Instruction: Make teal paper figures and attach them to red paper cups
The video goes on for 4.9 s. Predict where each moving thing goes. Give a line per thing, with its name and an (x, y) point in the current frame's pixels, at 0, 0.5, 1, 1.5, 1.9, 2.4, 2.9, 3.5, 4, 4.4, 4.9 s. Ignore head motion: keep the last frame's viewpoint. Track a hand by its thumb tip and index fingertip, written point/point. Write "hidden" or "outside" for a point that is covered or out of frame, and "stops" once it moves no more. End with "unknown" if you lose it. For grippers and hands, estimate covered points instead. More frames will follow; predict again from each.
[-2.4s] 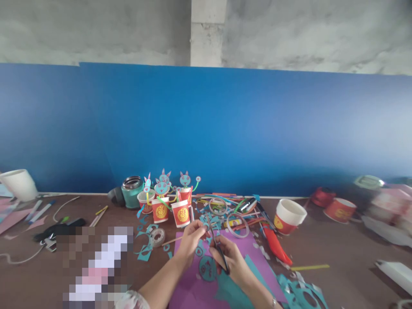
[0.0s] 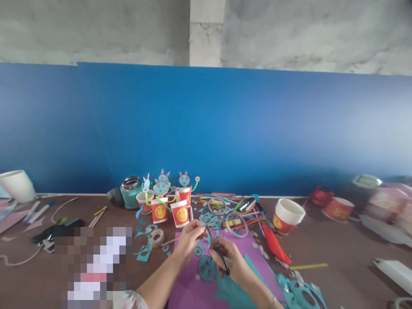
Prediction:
small teal paper cutout: (205, 227) (205, 228) (205, 228) (204, 229) (203, 229) (199, 235) (207, 237) stops
small round teal paper cutout: (198, 251) (198, 251) (198, 251) (198, 251) (198, 251) (198, 251) (198, 251) (197, 252) (195, 239) (203, 223) (206, 225)
left hand: (206, 227)/(202, 231) (207, 230)/(203, 231) (206, 230)/(202, 231) (205, 231)/(202, 231) (205, 231)/(202, 232) (197, 239)/(199, 235) (190, 245)/(191, 241) (196, 253)/(196, 247) (194, 238)/(195, 233) (205, 223)/(202, 225) (206, 228)/(202, 233)
right hand: (206, 250)/(211, 253) (207, 251)/(211, 253) (208, 252)/(211, 254) (207, 252)/(211, 254) (207, 252)/(211, 255) (209, 245)/(212, 248) (211, 245)/(213, 243) (209, 247)/(212, 244) (208, 247)/(212, 243) (208, 249)/(208, 247) (208, 247)/(210, 247)

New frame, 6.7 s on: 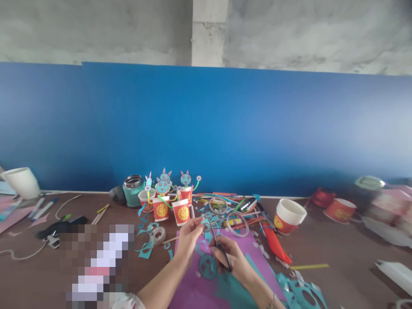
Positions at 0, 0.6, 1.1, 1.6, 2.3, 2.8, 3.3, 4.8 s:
left hand: (205, 224)/(203, 219) (209, 228)/(206, 236) (209, 228)/(206, 235) (209, 228)/(206, 234) (208, 227)/(204, 231) (208, 227)/(204, 232) stops

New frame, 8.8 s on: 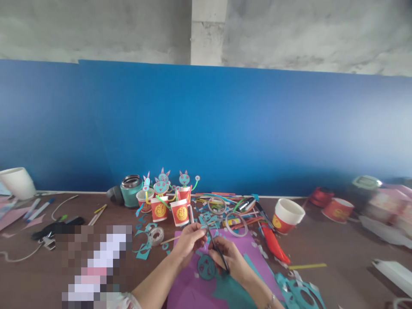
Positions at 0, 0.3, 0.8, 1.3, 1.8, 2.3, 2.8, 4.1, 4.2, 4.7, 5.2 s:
black-handled scissors: (215, 246) (215, 246) (215, 248) (215, 247) (215, 247) (215, 247) (215, 248) (224, 240) (224, 239) (220, 241) (216, 247)
small round teal paper cutout: (205, 227) (205, 227) (205, 228) (205, 227) (204, 227) (205, 228) (205, 229) (213, 239) (214, 238) (209, 233) (208, 235)
left hand: (208, 229)/(204, 232) (207, 229)/(203, 232) (207, 230)/(202, 233) (207, 229)/(203, 232) (207, 230)/(203, 234) (207, 230)/(203, 233) (207, 231)/(203, 235) (216, 246)/(212, 247) (215, 245)/(211, 246) (209, 232)/(205, 237) (207, 231)/(201, 234)
right hand: (207, 251)/(210, 253) (206, 252)/(212, 254) (207, 253)/(211, 253) (207, 252)/(211, 253) (207, 252)/(212, 254) (208, 252)/(212, 254) (207, 252)/(211, 253) (214, 239)/(219, 244) (215, 238)/(219, 242) (210, 245)/(214, 245) (209, 249)/(211, 250)

